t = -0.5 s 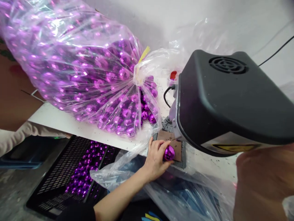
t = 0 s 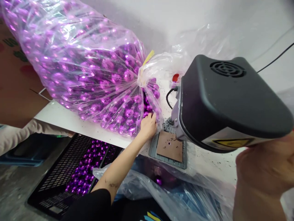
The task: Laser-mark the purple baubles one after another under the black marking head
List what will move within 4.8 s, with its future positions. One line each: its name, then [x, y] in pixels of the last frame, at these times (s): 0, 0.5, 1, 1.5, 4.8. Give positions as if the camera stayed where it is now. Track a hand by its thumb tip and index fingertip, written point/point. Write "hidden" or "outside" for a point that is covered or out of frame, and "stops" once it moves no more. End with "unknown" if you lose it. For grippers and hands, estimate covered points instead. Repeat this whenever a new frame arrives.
shiny purple bauble: hidden [156, 131] [168, 140] [171, 142] [164, 169]
left hand: [155, 121]/[157, 114] [153, 129]/[156, 127] [171, 145]/[166, 130] [174, 147]/[166, 131] [154, 127]/[157, 123]

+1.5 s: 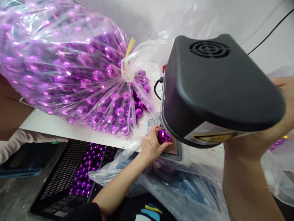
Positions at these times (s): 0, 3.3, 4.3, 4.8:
shiny purple bauble: [164, 136] [158, 165] hidden hidden
shiny purple bauble: hidden hidden [157, 135] [164, 137]
left hand: [168, 141]/[159, 126] [145, 124]/[149, 119] [159, 133]/[158, 131] [167, 142]/[166, 131]
right hand: [260, 86]/[237, 90] [256, 95]/[241, 100] [254, 81]/[237, 93] [258, 80]/[239, 93]

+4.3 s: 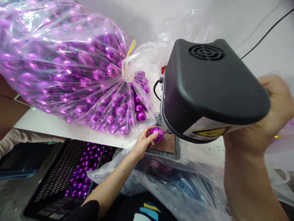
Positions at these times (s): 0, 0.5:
shiny purple bauble: [156, 134] [163, 136]
left hand: [158, 132]/[157, 130] [165, 141]/[165, 130]

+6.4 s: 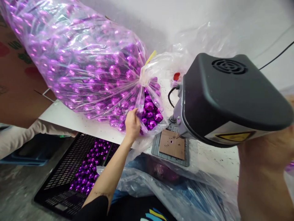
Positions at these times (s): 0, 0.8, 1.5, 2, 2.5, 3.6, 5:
shiny purple bauble: hidden hidden [164, 137] [169, 138] [170, 138] [173, 143] [175, 142]
red machine lever handle: hidden hidden hidden [293, 107] hidden [291, 111] [238, 176]
clear plastic bag of purple baubles: [88, 65] [107, 73] stops
left hand: [137, 115]/[138, 108] [143, 119]/[145, 109] [168, 137]/[166, 132] [174, 144]/[172, 132] [174, 143]/[174, 133] [179, 148]/[177, 138] [181, 146]/[180, 136]
right hand: [271, 102]/[251, 105] [265, 98]/[249, 103] [281, 95]/[251, 101] [277, 95]/[254, 103] [284, 96]/[253, 104] [281, 95]/[254, 104] [214, 168]/[211, 160]

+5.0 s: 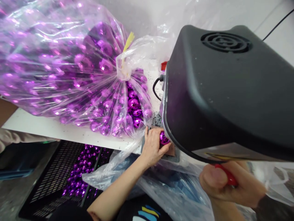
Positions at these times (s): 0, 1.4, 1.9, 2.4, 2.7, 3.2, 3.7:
shiny purple bauble: [164, 138] [161, 154] [151, 171] hidden hidden hidden hidden
shiny purple bauble: hidden hidden hidden [134, 128] [151, 142] [159, 135] [164, 139]
left hand: [170, 143]/[169, 132] [168, 165]/[164, 146] [140, 126]/[143, 117] [142, 135]/[133, 119] [145, 138]/[152, 132] [161, 138]/[159, 127] [168, 143]/[166, 132]

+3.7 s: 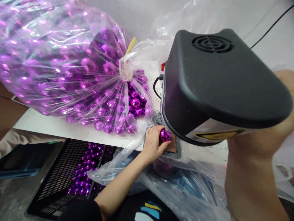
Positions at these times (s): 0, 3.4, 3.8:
shiny purple bauble: hidden [147, 126] [160, 134]
left hand: [169, 140]/[167, 130] [145, 124]/[148, 119] [164, 139]/[162, 129]
right hand: [259, 84]/[236, 88] [261, 84]/[238, 96] [260, 75]/[238, 93]

